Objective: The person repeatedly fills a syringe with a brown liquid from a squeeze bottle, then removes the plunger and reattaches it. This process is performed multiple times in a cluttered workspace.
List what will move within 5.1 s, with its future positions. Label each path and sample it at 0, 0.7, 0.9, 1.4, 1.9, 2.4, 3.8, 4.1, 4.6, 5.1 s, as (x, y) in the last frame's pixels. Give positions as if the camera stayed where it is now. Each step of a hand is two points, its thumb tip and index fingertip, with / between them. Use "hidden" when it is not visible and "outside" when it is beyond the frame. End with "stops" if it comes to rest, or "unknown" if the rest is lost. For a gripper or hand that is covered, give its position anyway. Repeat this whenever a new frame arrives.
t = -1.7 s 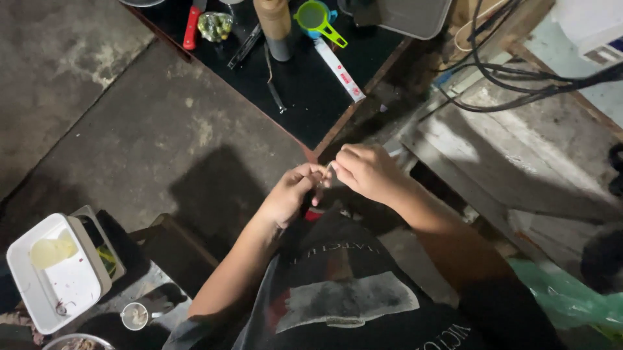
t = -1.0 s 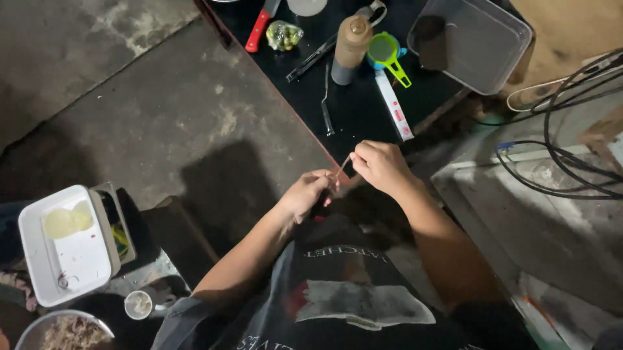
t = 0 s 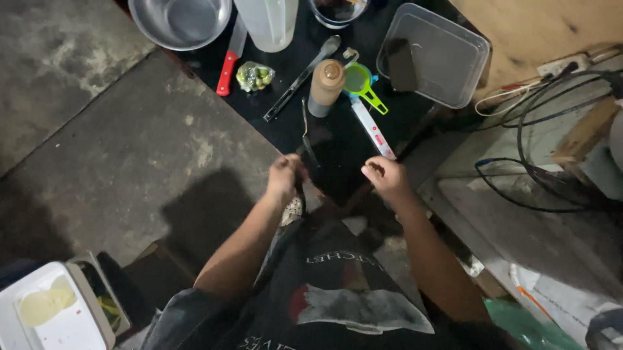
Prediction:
thin plastic tube bag of brown sauce: (299, 189) (300, 144) stops
thin clear plastic tube bag: hidden hidden hidden hidden hidden hidden (455, 224) (471, 238) (407, 203) (422, 244)
long white packet with red print: (372, 129) (372, 129) (369, 125) (358, 149) (341, 188) (343, 204) (360, 169) (377, 117) stops
left hand: (294, 158)/(299, 158) (267, 172)/(268, 172) (257, 179)/(259, 179) (313, 172)/(312, 173) (348, 158)/(356, 161) (362, 180)/(367, 181) (347, 131)/(351, 137) (333, 130)/(336, 126) (381, 202)/(386, 208) (427, 242)/(421, 257)
right hand: (362, 168)/(366, 167) (375, 171)/(381, 165) (377, 144)/(388, 129) (357, 175)/(364, 169) (354, 197)/(356, 191) (364, 167)/(362, 166) (504, 219)/(495, 223) (495, 233)/(491, 237) (378, 267)/(380, 270) (433, 264)/(428, 254)

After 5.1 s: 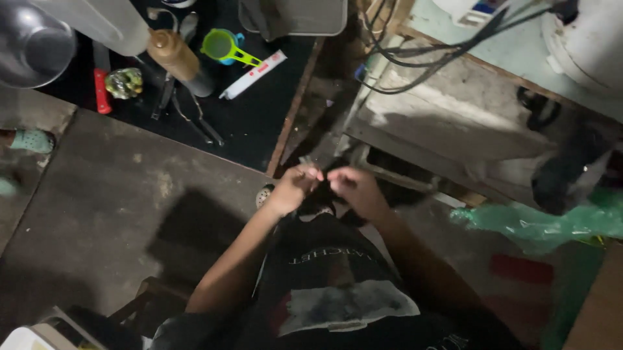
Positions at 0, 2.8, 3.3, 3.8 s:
thin clear plastic tube bag: (313, 170) hidden hidden (196, 160)
squeeze bottle of brown sauce: (181, 62) (181, 62) (183, 53) (274, 136)
right hand: (328, 185)/(327, 178) (210, 96)/(217, 74) (171, 69)/(183, 39) (269, 162)/(269, 110)

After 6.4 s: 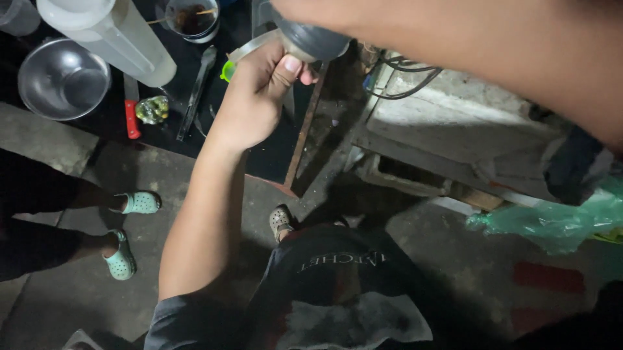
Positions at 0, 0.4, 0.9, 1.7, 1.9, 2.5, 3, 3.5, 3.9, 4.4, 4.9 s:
thin clear plastic tube bag: (290, 97) (262, 53) (173, 70) (235, 86) (251, 91) (330, 128) (367, 159) (362, 138) (334, 128) (375, 160) (337, 148)
squeeze bottle of brown sauce: hidden (306, 30) (284, 74) (276, 72) stops
left hand: (297, 57)/(308, 76) (262, 61)/(267, 75) (188, 81)/(187, 74) (185, 81)/(204, 83) (227, 81)/(238, 85) (329, 89)/(332, 101) (386, 129)/(386, 134) (367, 99)/(371, 104) (325, 65)/(328, 78) (383, 151)/(389, 155) (326, 89)/(328, 101)

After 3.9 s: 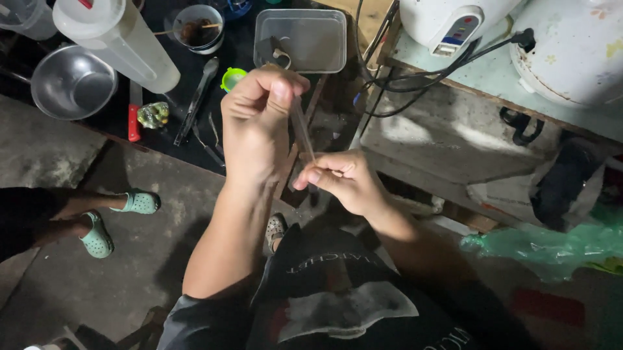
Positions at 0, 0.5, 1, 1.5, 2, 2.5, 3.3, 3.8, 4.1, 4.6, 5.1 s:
thin clear plastic tube bag: (304, 141) (332, 174) (304, 161) (296, 164) (321, 188) (316, 157) (340, 199) (347, 218) (336, 196) (277, 183) (273, 180)
left hand: (289, 83)/(295, 94) (331, 166)/(342, 170) (288, 105)/(291, 116) (276, 91)/(281, 108) (308, 191)/(332, 195) (297, 180)/(299, 170) (328, 202)/(327, 199) (347, 209)/(354, 226) (342, 210)/(325, 201) (302, 195)/(291, 190) (274, 182)/(278, 190)
right hand: (306, 173)/(298, 183) (323, 174)/(316, 187) (307, 195)/(299, 206) (299, 198)/(294, 209) (345, 149)/(331, 153) (338, 139)/(326, 146) (352, 170)/(338, 176) (359, 186)/(342, 195) (349, 173)/(332, 178) (283, 183)/(284, 181) (275, 190)/(284, 199)

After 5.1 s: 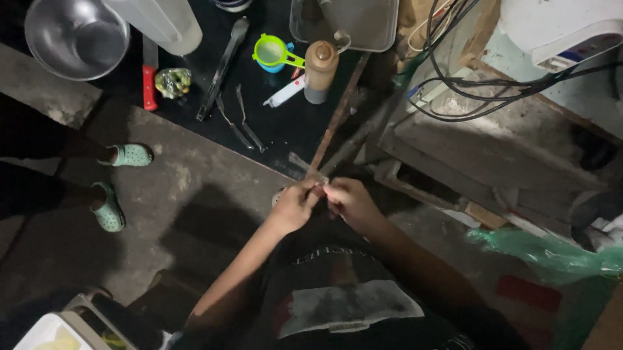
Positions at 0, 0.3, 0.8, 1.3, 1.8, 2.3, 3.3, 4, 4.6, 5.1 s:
thin clear plastic tube bag: (319, 181) (330, 202) (340, 233) (362, 255) (369, 251) (375, 246) (365, 248) (370, 249) (358, 232) (358, 230)
left hand: (321, 185)/(323, 192) (324, 213)/(333, 210) (340, 231)/(342, 240) (366, 253)/(363, 265) (375, 254)/(371, 249) (377, 247)/(372, 253) (370, 243)/(373, 251) (363, 250)/(368, 252) (355, 236)/(354, 231) (366, 232)/(364, 242)
right hand: (320, 192)/(330, 203) (334, 218)/(322, 204) (348, 237)/(349, 234) (366, 252)/(367, 254) (371, 249)/(377, 253) (376, 246)/(383, 250) (368, 246)/(375, 250) (377, 242)/(371, 243) (371, 231)/(366, 240) (362, 240)/(356, 223)

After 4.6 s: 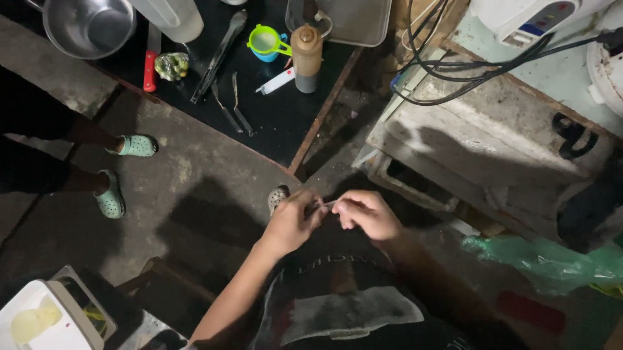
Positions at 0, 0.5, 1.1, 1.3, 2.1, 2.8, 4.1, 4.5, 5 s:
thin clear plastic tube bag: (327, 204) (326, 202) (334, 205) (335, 205) (334, 209) (333, 205) (348, 212) (339, 201) (350, 211)
left hand: (324, 209)/(323, 204) (331, 201)/(330, 213) (334, 216)/(324, 215) (332, 208)/(324, 209) (331, 200)/(335, 210) (325, 204)/(332, 211) (346, 216)/(351, 222) (342, 206)/(343, 214) (345, 210)/(349, 215)
right hand: (339, 203)/(334, 213) (331, 214)/(325, 196) (339, 213)/(330, 209) (339, 210)/(331, 211) (341, 195)/(332, 186) (348, 195)/(357, 209) (370, 177)/(371, 198) (347, 196)/(337, 197) (354, 188)/(348, 198)

